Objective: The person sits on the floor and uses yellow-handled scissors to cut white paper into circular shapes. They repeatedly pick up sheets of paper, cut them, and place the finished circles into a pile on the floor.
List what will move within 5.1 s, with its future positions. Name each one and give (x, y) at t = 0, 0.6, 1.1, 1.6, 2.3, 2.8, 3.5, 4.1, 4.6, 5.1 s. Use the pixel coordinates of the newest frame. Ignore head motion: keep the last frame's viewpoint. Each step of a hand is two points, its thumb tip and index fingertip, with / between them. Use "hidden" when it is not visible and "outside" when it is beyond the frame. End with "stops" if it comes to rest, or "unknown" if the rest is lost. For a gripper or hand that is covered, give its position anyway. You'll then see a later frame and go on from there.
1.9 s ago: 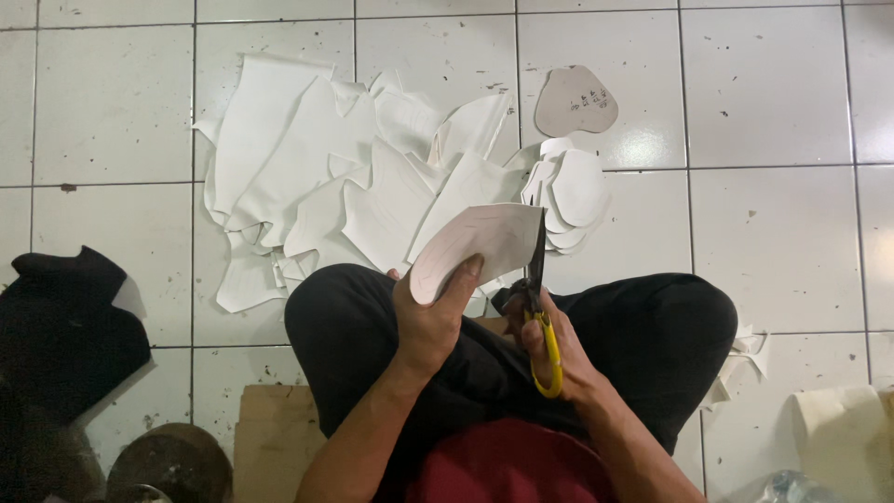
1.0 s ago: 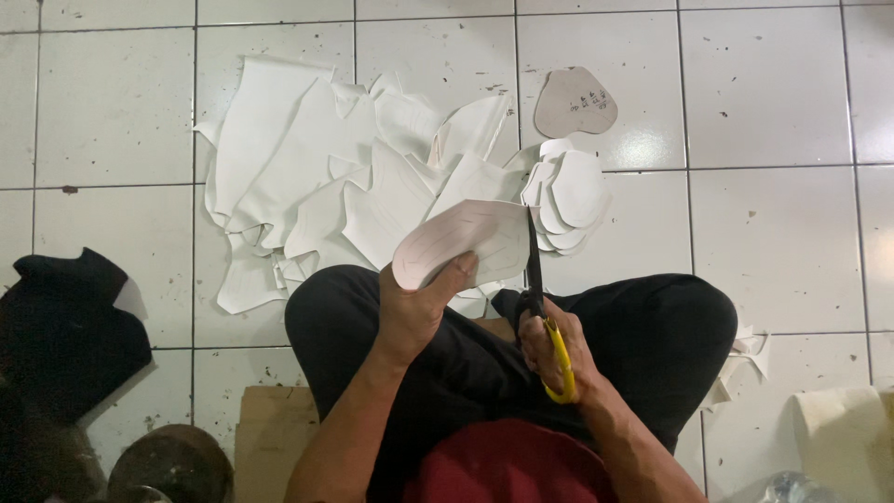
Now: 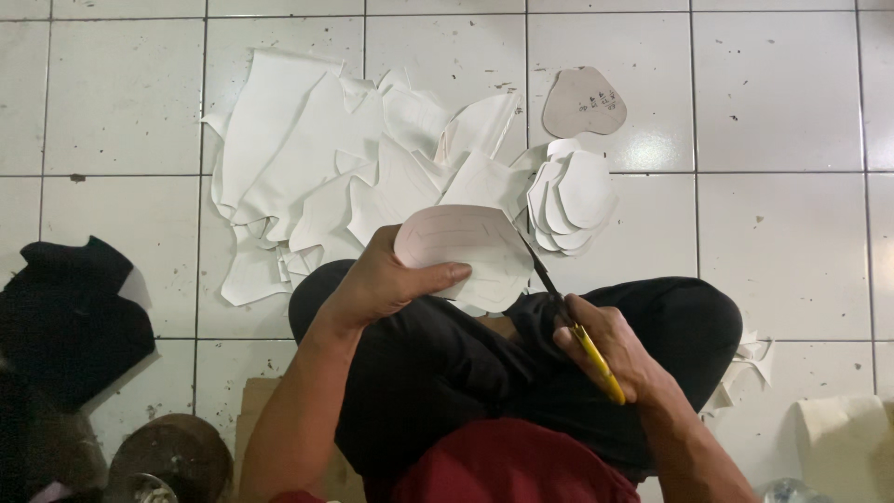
yellow-handled scissors: (566, 314) (551, 318) (551, 307) (553, 304) (605, 295) (596, 293) (549, 333) (544, 343) (542, 341) (545, 336)
small rounded white paper piece: (468, 254) (475, 271) (489, 274) (500, 265) (597, 184) stops
white paper sheet with traced oval outline: (486, 186) (486, 186) (486, 186) (486, 186) (483, 201) (518, 227) (490, 257) (492, 276) (484, 277) (496, 291)
left hand: (470, 276)/(472, 238) (477, 273)/(479, 252) (495, 277)/(496, 259) (480, 259)/(484, 252) (465, 238)/(433, 208) (489, 211)/(477, 167) (458, 260)/(452, 192) (466, 261)/(476, 197) (462, 260)/(472, 199) (478, 274)/(491, 211)
right hand: (558, 331)/(555, 340) (550, 344)/(547, 356) (544, 327)/(538, 350) (542, 316)/(536, 336) (600, 300)/(578, 324) (582, 297)/(569, 314) (551, 362)/(531, 360) (540, 373)/(542, 375) (536, 370)/(543, 380) (533, 358)/(535, 369)

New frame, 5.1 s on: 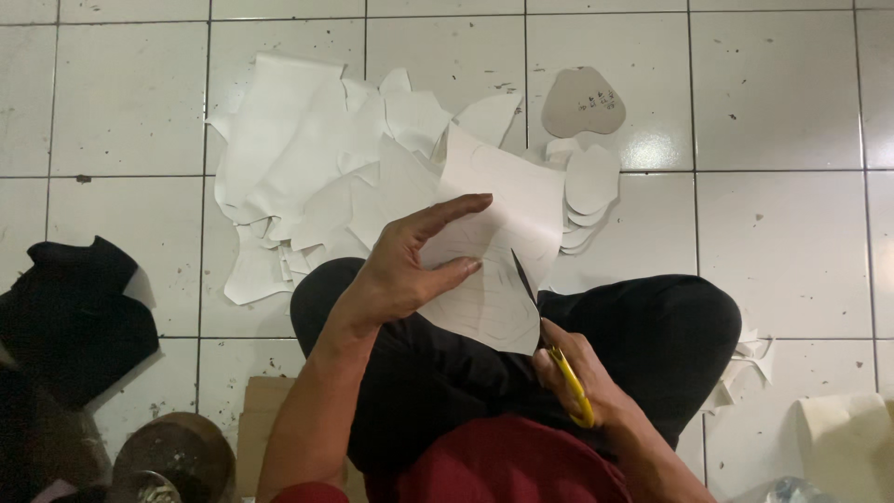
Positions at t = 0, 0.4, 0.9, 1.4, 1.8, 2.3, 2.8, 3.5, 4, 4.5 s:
yellow-handled scissors: (543, 328) (544, 332) (545, 325) (545, 342) (548, 312) (548, 326) (545, 322) (554, 313) (549, 313) (557, 315)
white paper sheet with traced oval outline: (486, 265) (482, 272) (481, 274) (459, 305) (493, 262) (487, 269) (490, 275) (509, 289) (499, 284) (497, 285)
left hand: (475, 265)/(488, 202) (475, 266)/(485, 201) (477, 279)/(506, 218) (472, 289)/(515, 219) (501, 265)/(494, 232) (496, 256)/(488, 219) (504, 270)/(498, 231) (527, 286)/(530, 250) (517, 278)/(520, 242) (514, 285)/(523, 247)
right hand: (531, 350)/(534, 362) (532, 354)/(533, 360) (541, 353)/(549, 362) (541, 366)/(555, 378) (538, 333)/(528, 342) (536, 344)/(536, 356) (536, 348)/(530, 353) (539, 323)/(530, 335) (535, 333)/(519, 335) (546, 333)/(541, 349)

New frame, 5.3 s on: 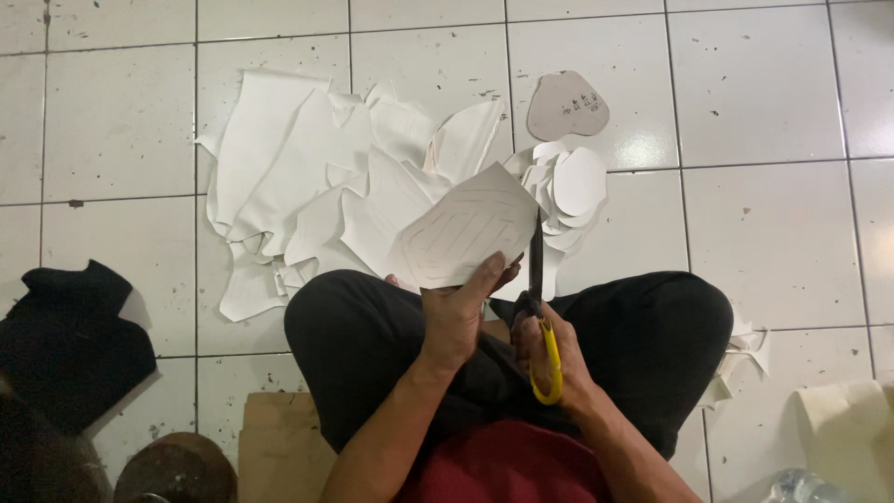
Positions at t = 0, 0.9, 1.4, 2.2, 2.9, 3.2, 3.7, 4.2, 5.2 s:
white paper sheet with traced oval outline: (465, 233) (478, 242) (465, 217) (465, 220) (483, 230) (475, 230) (481, 257) (488, 256) (492, 279)
left hand: (502, 261)/(479, 214) (514, 271)/(506, 242) (474, 249)/(456, 209) (502, 267)/(484, 226) (508, 273)/(502, 229) (503, 264)/(496, 228) (484, 274)/(493, 236) (494, 276)/(492, 232) (499, 280)/(507, 257)
right hand: (521, 316)/(507, 342) (543, 316)/(520, 338) (535, 319)/(529, 348) (530, 317)/(519, 330) (534, 314)/(521, 320) (534, 312)/(534, 338) (539, 330)/(530, 335) (534, 323)/(531, 348) (535, 322)/(525, 323)

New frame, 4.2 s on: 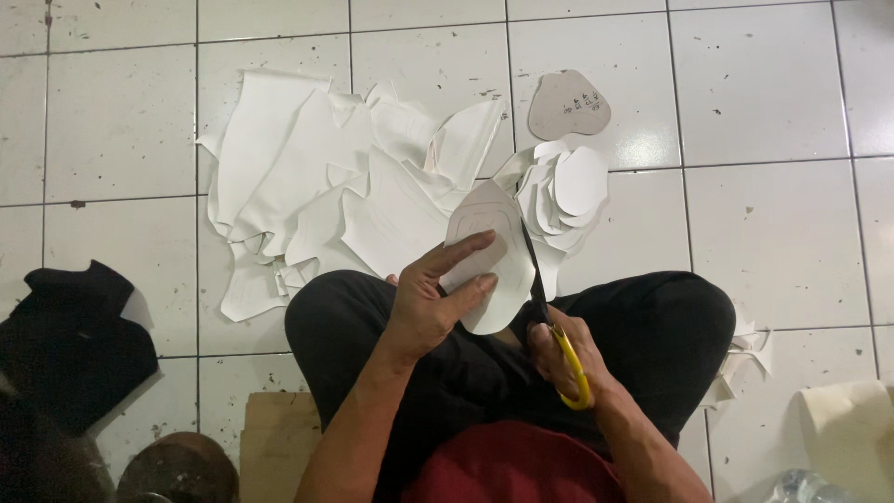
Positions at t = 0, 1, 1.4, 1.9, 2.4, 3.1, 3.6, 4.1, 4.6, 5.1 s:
yellow-handled scissors: (545, 313) (548, 302) (556, 307) (564, 319) (558, 320) (564, 324) (655, 286) (645, 285) stops
white paper sheet with traced oval outline: (489, 258) (494, 282) (483, 287) (465, 298) (475, 311) (463, 308) (552, 205) (582, 180) stops
squarish white paper piece with pointed corner: (550, 265) (550, 265) (550, 265) (550, 265) (550, 265) (550, 265) (550, 265) (535, 274) stops
left hand: (495, 279)/(493, 236) (501, 283)/(508, 260) (492, 286)/(498, 247) (469, 298)/(488, 261) (480, 312)/(509, 279) (465, 308)/(499, 274) (549, 213)/(513, 148) (498, 256)/(505, 226) (491, 261)/(489, 244) (506, 265)/(501, 258)
right hand: (536, 325)/(533, 350) (537, 325)/(527, 325) (548, 321)/(538, 331) (558, 345)/(556, 348) (549, 346)/(546, 346) (559, 342)/(568, 358) (652, 289)/(620, 311) (637, 288)/(610, 309) (632, 288)/(612, 308) (628, 288)/(611, 307)

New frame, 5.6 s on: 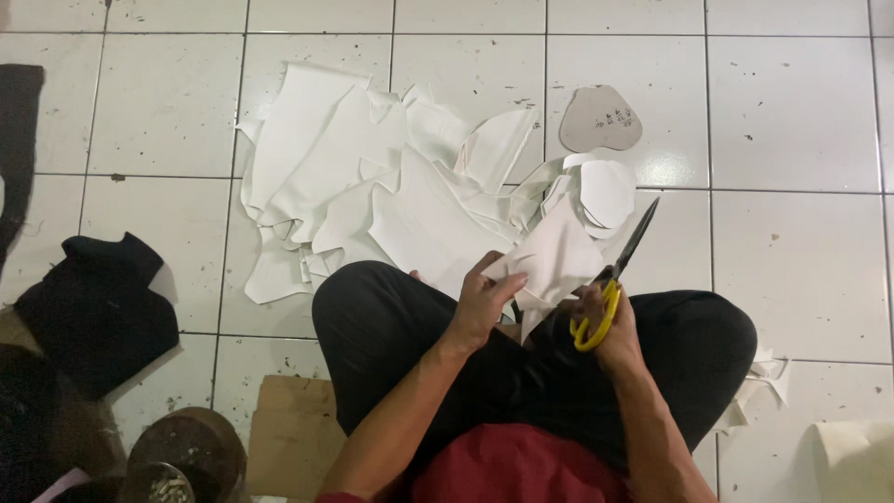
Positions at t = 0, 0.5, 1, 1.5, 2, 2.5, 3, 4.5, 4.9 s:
yellow-handled scissors: (613, 277) (651, 262) (633, 274) (607, 304) (651, 286) (645, 277) (664, 289) (643, 279) (625, 272)
squarish white paper piece with pointed corner: (552, 261) (559, 245) (556, 216) (539, 288) (403, 189) (534, 207) (553, 290) (486, 152) (571, 230)
large angular white paper sheet: (426, 224) (426, 224) (426, 224) (426, 224) (426, 224) (426, 224) (431, 222) (405, 184) (435, 173)
irregular curved white paper scrap: (346, 224) (346, 224) (346, 224) (346, 224) (346, 224) (346, 224) (346, 224) (337, 211) (356, 193)
left hand: (530, 275)/(523, 268) (523, 306)/(525, 273) (497, 248)/(503, 233) (508, 309)/(511, 267) (400, 227)/(382, 200) (506, 229)/(503, 218) (520, 294)/(515, 283) (465, 174)/(447, 148) (537, 262)/(518, 209)
right hand: (585, 282)/(584, 290) (580, 263)/(611, 264) (593, 281)/(594, 278) (555, 325)/(578, 316) (610, 297)/(618, 295) (611, 282)/(614, 288) (630, 288)/(634, 298) (604, 286)/(611, 285) (569, 292)/(597, 288)

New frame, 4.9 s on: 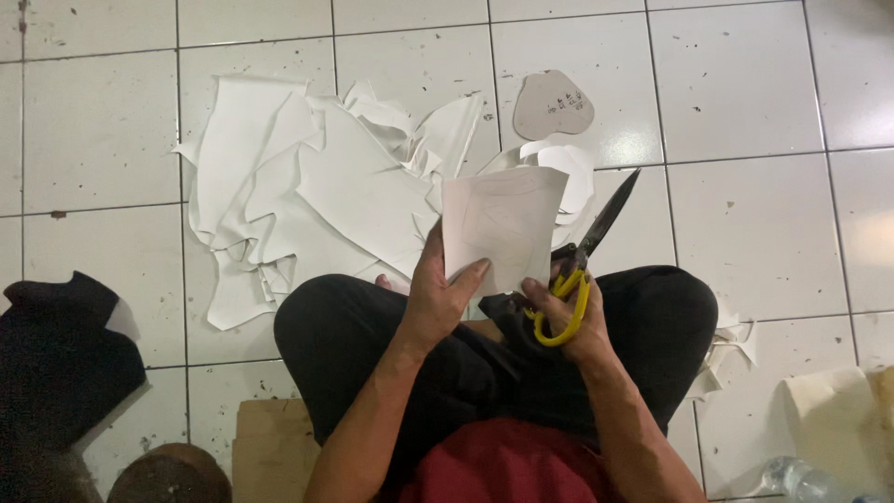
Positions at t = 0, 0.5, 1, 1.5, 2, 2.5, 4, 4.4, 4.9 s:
yellow-handled scissors: (577, 260) (556, 303) (549, 321) (549, 310) (554, 310) (560, 324) (549, 333) stops
squarish white paper piece with pointed corner: (500, 231) (470, 227) (489, 243) (488, 247) (488, 246) (481, 259) (496, 286) (490, 284) (490, 298)
left hand: (484, 261)/(462, 209) (454, 264)/(449, 228) (460, 274)/(467, 248) (467, 275)/(469, 249) (470, 280)/(467, 249) (450, 283)/(456, 248) (455, 299)/(474, 262) (464, 300)/(477, 259) (454, 307)/(478, 266)
right hand: (525, 286)/(552, 278) (545, 326)/(514, 332) (543, 335)/(528, 338) (547, 331)/(536, 335) (548, 331)/(545, 337) (551, 345)/(555, 357) (540, 356)/(533, 364) (529, 345)/(515, 341) (537, 353)/(545, 357)

